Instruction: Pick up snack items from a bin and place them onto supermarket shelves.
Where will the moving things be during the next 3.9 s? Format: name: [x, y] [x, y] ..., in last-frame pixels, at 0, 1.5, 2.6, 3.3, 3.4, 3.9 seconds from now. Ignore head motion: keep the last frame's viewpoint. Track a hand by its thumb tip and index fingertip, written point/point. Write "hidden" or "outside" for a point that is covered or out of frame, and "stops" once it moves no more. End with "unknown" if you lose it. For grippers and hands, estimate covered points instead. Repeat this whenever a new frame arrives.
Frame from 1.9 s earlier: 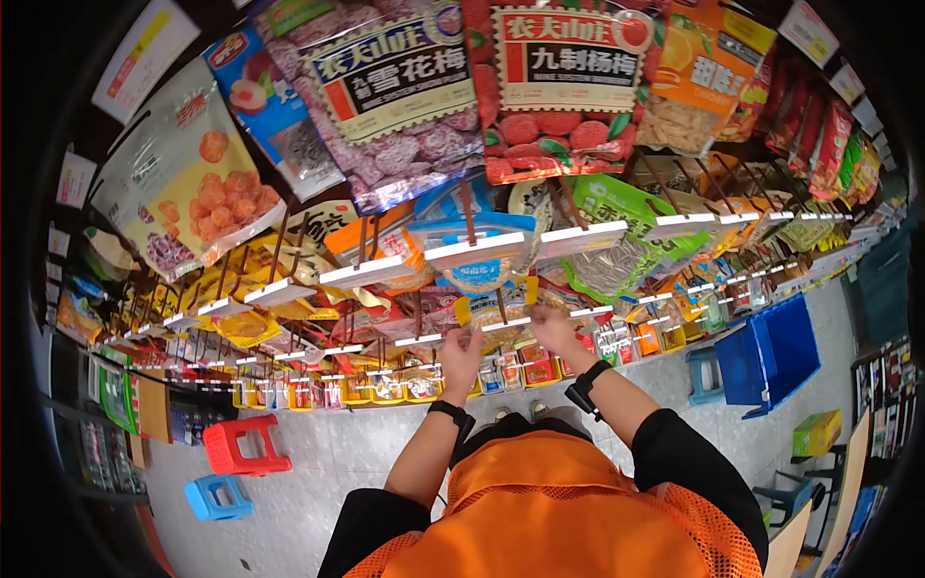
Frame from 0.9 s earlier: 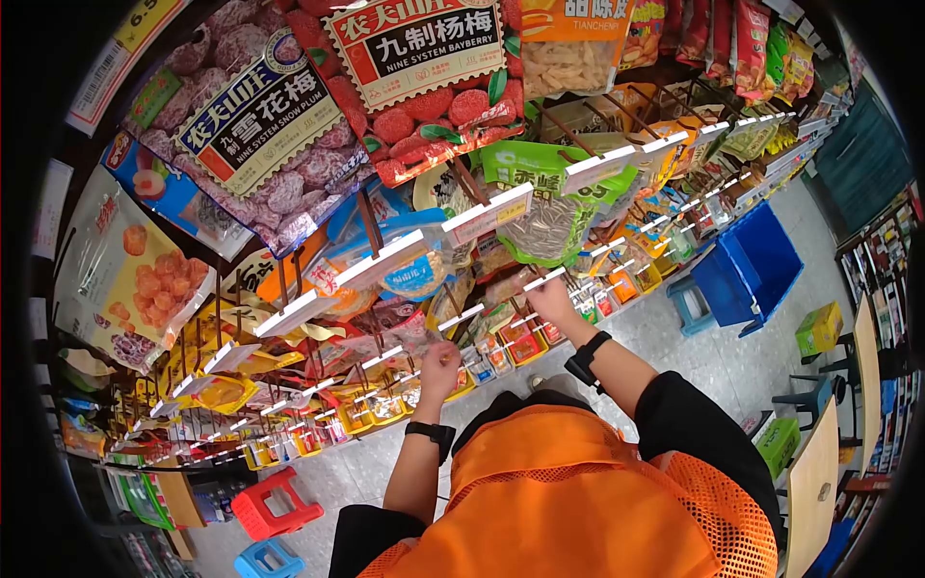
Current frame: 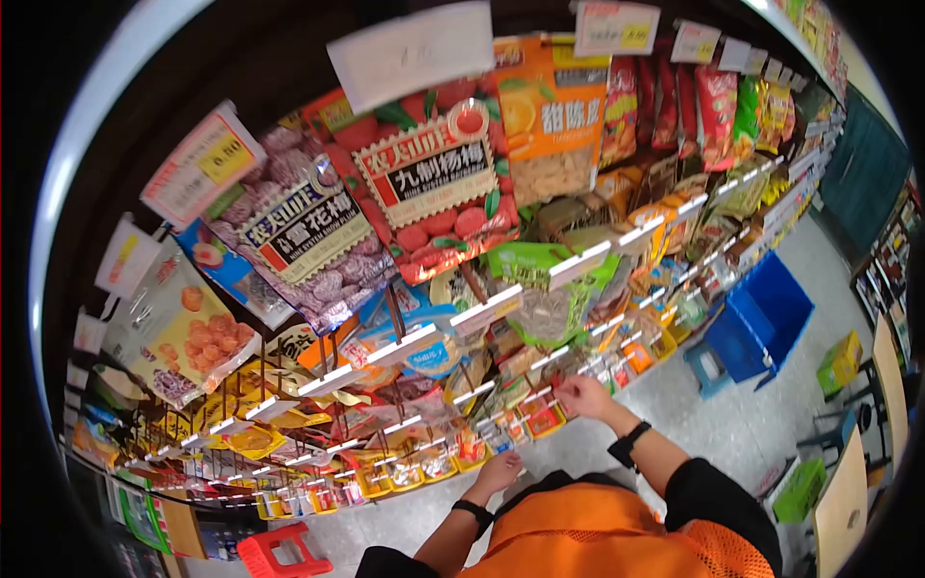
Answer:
left hand: [521, 459]/[516, 456] [781, 411]/[779, 409] [842, 375]/[840, 373] [850, 314]/[847, 314] [848, 310]/[845, 310] [837, 284]/[834, 283]
right hand: [556, 394]/[564, 392] [808, 424]/[808, 425] [853, 395]/[853, 396] [864, 318]/[864, 318] [862, 309]/[862, 309] [853, 287]/[852, 287]

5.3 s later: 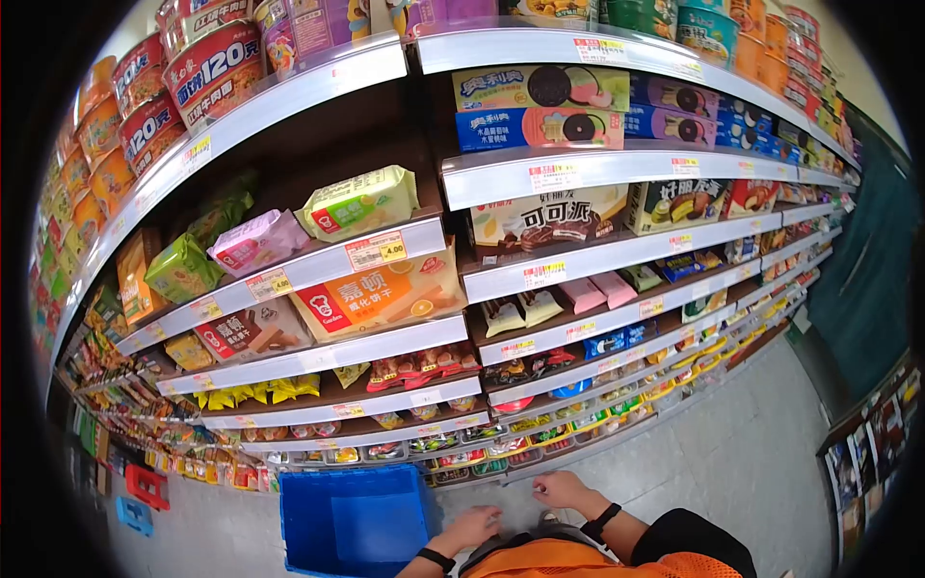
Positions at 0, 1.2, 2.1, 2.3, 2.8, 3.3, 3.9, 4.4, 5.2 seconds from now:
cream cocoa pie box: [549, 220] [549, 220] [562, 211] [561, 214] [598, 249] [508, 452] [359, 528] [423, 536] [441, 548]
left hand: [503, 523]/[501, 513] [521, 305]/[496, 265] [514, 229]/[483, 212] [519, 234]/[482, 211] [532, 290]/[513, 255] [440, 527]/[405, 481] [360, 534]/[338, 524] [423, 542]/[409, 539] [438, 559]/[433, 558]
right hand: [537, 491]/[540, 484] [620, 434]/[620, 427] [609, 219]/[625, 188] [613, 218]/[629, 193] [629, 247]/[645, 228] [537, 403]/[543, 370] [451, 509]/[445, 496] [500, 510]/[502, 497] [510, 504]/[511, 492]

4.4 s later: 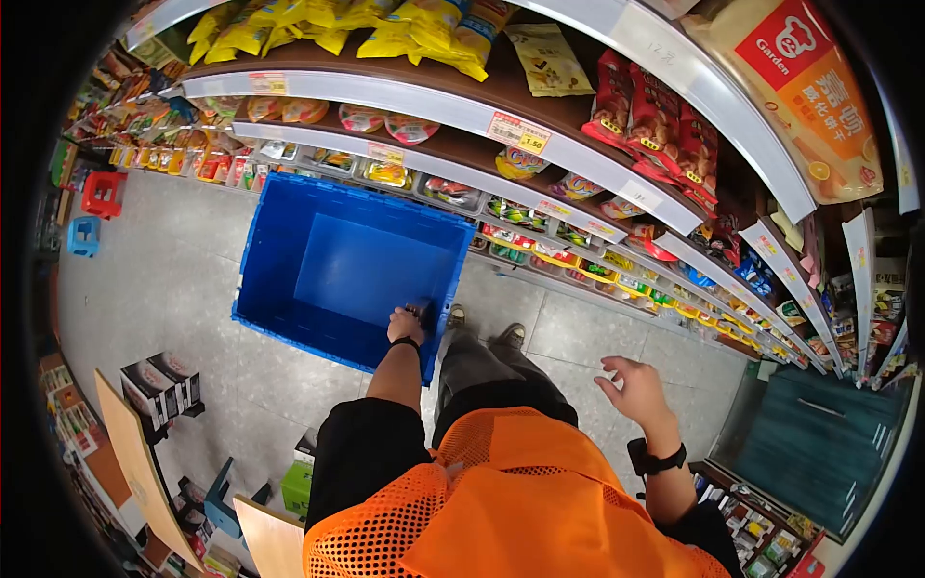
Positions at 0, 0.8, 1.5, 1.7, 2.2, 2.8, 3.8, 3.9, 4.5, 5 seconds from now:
dark green pie box: [883, 300] [883, 300] [883, 300] [883, 300] [883, 300] [884, 309] [857, 413] [836, 407] [361, 287] [395, 319]
left hand: [417, 322]/[402, 310] [412, 340]/[405, 334] [584, 305]/[571, 301] [790, 332]/[792, 328] [886, 316]/[899, 287] [887, 298]/[896, 267] [843, 438]/[858, 391] [791, 458]/[845, 411] [376, 294]/[344, 266] [401, 326]/[379, 309]
right hand: [600, 378]/[607, 362] [607, 373]/[614, 359] [701, 337]/[708, 323] [807, 337]/[819, 334] [880, 336]/[888, 343] [876, 320]/[889, 327] [847, 390]/[865, 394] [829, 379]/[851, 372] [585, 338]/[591, 306] [578, 348]/[585, 323]

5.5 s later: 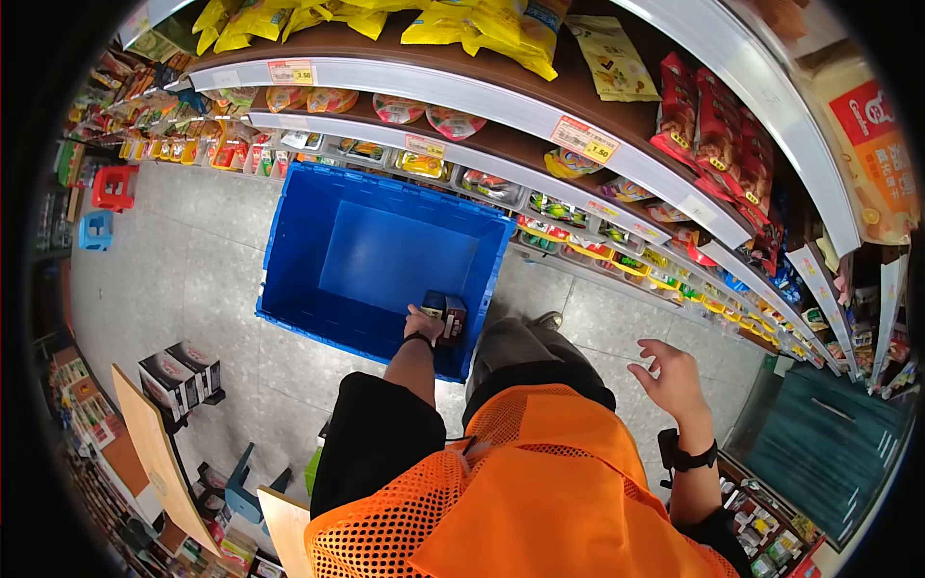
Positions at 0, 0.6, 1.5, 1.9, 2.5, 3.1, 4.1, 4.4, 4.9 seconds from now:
red pie box: [895, 352] [895, 352] [895, 352] [895, 353] [895, 338] [883, 395] [448, 336] [388, 294] [413, 302]
left hand: [441, 322]/[414, 308] [445, 277]/[437, 290] [860, 397]/[870, 389] [895, 353]/[906, 325] [895, 328]/[906, 312] [880, 395]/[887, 406] [432, 352]/[403, 324] [383, 300]/[356, 289] [420, 315]/[397, 307]
right hand: [633, 366]/[643, 344] [661, 360]/[670, 340] [843, 379]/[850, 376] [888, 366]/[893, 371] [891, 353]/[895, 354] [875, 403]/[878, 405] [649, 395]/[653, 367] [614, 394]/[618, 366] [615, 400]/[620, 373]

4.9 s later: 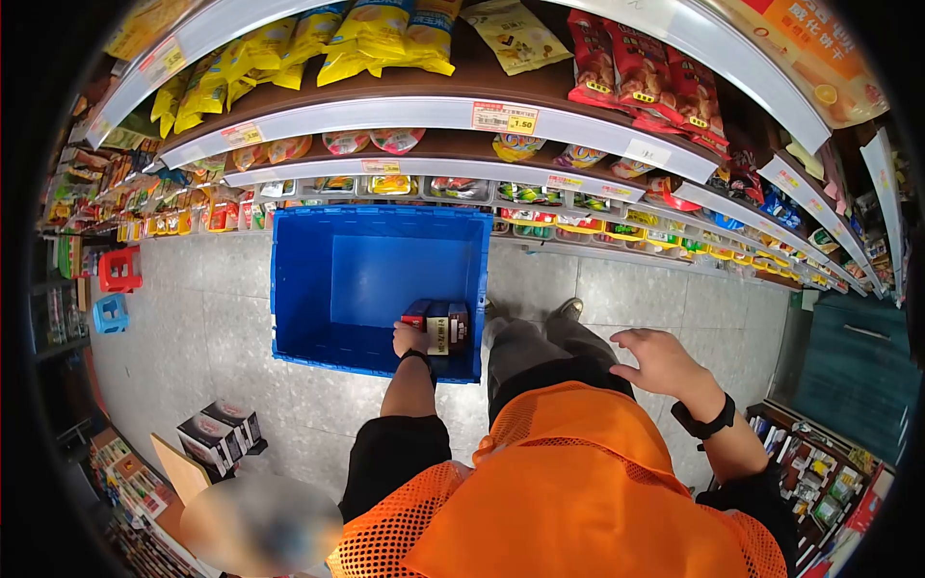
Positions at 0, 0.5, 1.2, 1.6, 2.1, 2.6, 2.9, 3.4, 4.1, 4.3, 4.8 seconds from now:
left hand: [426, 326]/[402, 323] [421, 325]/[399, 325] [458, 279]/[459, 272] [663, 272]/[664, 265] [764, 319]/[764, 314] [756, 347]/[757, 339] [737, 350]/[738, 341] [615, 386]/[616, 378] [661, 386]/[661, 375] [664, 388]/[663, 377] [631, 406]/[626, 394]
right hand: [617, 368]/[617, 339] [625, 368]/[627, 342] [653, 340]/[658, 315] [722, 326]/[728, 306] [766, 351]/[768, 341] [753, 354]/[756, 345] [743, 355]/[746, 344] [684, 381]/[686, 367] [736, 344]/[741, 321] [765, 252]/[777, 230] [751, 191]/[752, 192]

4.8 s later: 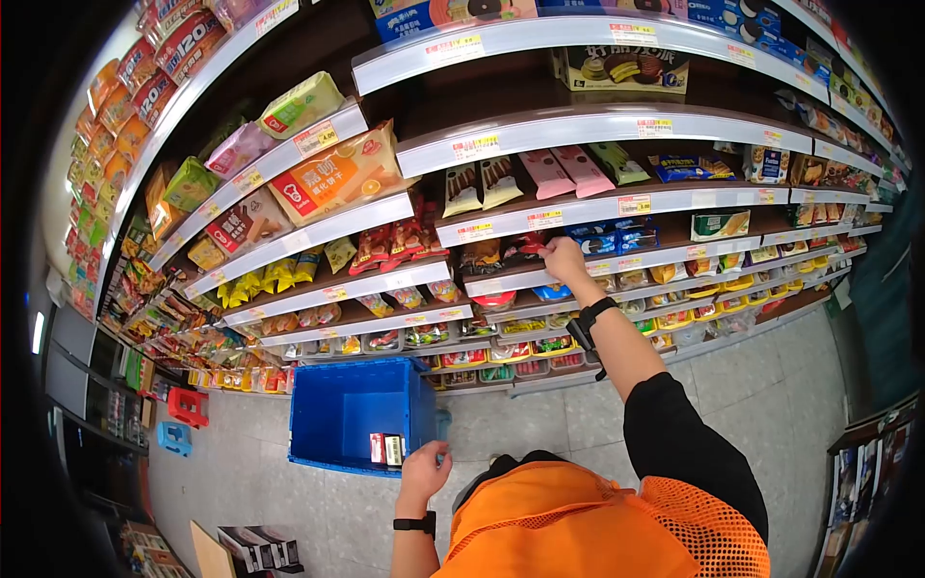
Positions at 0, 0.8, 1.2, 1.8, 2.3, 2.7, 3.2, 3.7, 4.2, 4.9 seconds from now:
red snack bag: [528, 247] [466, 374] [361, 391] [390, 412] [409, 420] [398, 423] stops
orange snack bag: [481, 257] [481, 257] [481, 257] [481, 257] [481, 257] [481, 257] [481, 257] [491, 256] [469, 324] [362, 408]
left hand: [447, 452]/[444, 443] [460, 409]/[465, 395] [361, 404]/[366, 397] [388, 405]/[383, 410] [403, 418]/[401, 420] [395, 405]/[391, 403] [429, 358]/[430, 355] [474, 309]/[478, 305] [468, 350]/[470, 335] [364, 415]/[360, 415]
right hand: [537, 250]/[548, 249] [500, 393]/[503, 390] [382, 411]/[385, 404] [407, 403]/[410, 400] [425, 413]/[427, 410] [421, 397]/[423, 394] [484, 279]/[497, 276] [502, 257]/[512, 258] [494, 362]/[500, 347] [408, 403]/[420, 396]

